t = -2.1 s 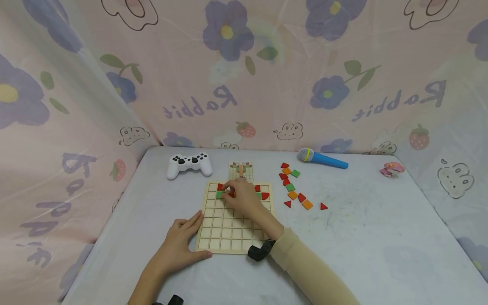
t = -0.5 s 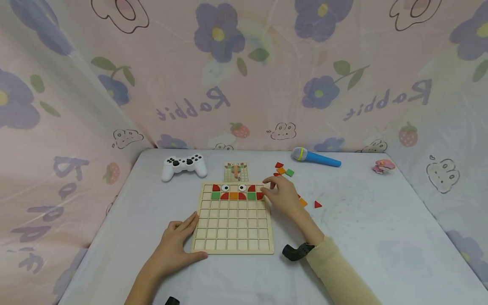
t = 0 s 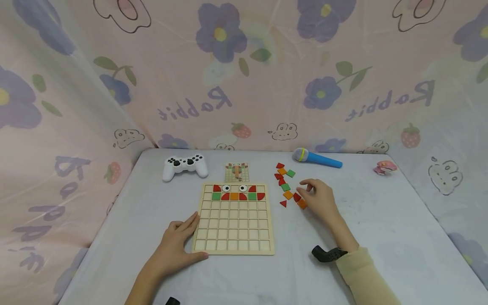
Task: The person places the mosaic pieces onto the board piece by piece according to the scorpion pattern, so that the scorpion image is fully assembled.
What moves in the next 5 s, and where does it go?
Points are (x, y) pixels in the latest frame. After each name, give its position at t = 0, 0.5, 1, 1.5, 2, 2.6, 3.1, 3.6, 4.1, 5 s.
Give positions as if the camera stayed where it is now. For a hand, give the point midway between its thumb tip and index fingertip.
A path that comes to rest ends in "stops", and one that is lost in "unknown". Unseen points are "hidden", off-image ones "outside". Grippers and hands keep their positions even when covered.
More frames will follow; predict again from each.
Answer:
red quarter-circle mosaic piece: (297, 197) (297, 197) (297, 197) (298, 196) (297, 196) (299, 192) (289, 185) (265, 184) (241, 185) (209, 195)
right hand: (301, 187) (304, 196) (301, 198) (302, 200) (303, 199) (303, 195) (294, 188) (269, 187) (243, 189) (212, 196)

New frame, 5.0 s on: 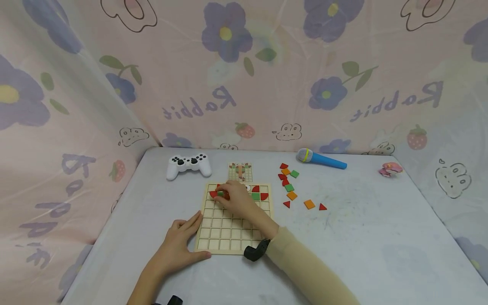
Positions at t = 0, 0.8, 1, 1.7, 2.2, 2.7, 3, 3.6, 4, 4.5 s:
right hand: (215, 196) (212, 196) (212, 197) (213, 195) (214, 195) (214, 195) (216, 193) (228, 191) (244, 193) (278, 184)

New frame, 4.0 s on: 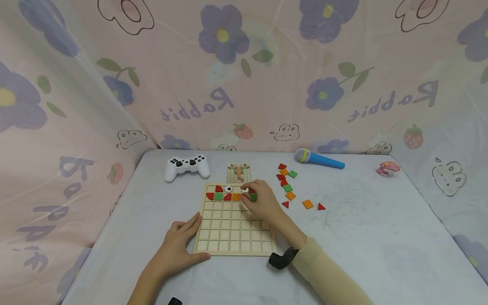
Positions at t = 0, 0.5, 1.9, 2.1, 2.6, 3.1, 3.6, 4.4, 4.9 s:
right hand: (243, 194) (276, 185) (314, 186) (316, 188) (313, 196) (311, 203) (306, 194) (295, 188) (293, 189)

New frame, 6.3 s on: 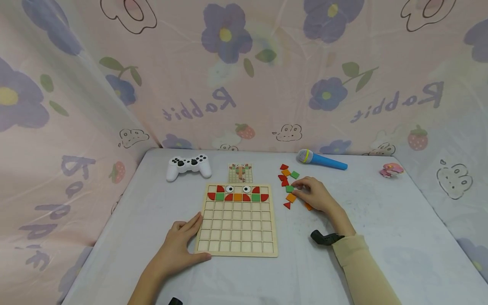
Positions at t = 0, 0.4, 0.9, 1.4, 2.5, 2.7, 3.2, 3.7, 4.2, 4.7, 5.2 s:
green square mosaic piece: (290, 189) (291, 188) (282, 191) (268, 194) (227, 205) stops
right hand: (295, 190) (297, 189) (288, 193) (273, 197) (231, 208) (231, 208) (231, 207) (231, 207) (230, 207) (230, 208) (234, 202)

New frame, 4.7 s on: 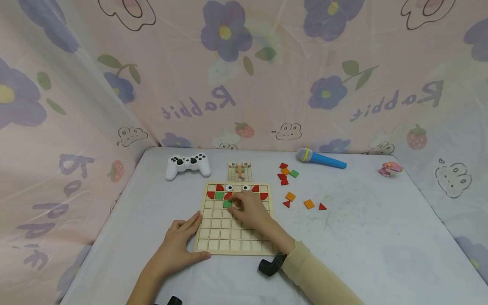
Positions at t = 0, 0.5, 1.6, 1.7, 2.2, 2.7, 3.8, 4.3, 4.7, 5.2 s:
red quarter-circle mosaic piece: (284, 182) (284, 182) (284, 182) (284, 182) (285, 180) (286, 180) (283, 180) (268, 187) (248, 195) (229, 208)
right hand: (230, 207) (234, 201) (289, 180) (289, 181) (286, 182) (290, 182) (288, 182) (272, 189) (252, 199) (232, 213)

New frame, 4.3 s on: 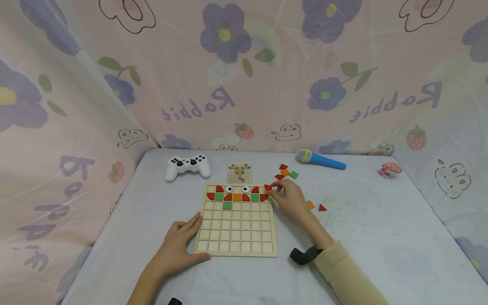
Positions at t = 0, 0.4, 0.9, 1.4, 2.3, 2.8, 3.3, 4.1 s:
red quarter-circle mosaic piece: (268, 188) (248, 196) (229, 209) (226, 215) stops
right hand: (272, 190) (252, 200) (232, 214) (229, 219) (230, 217) (230, 216) (234, 210) (292, 175)

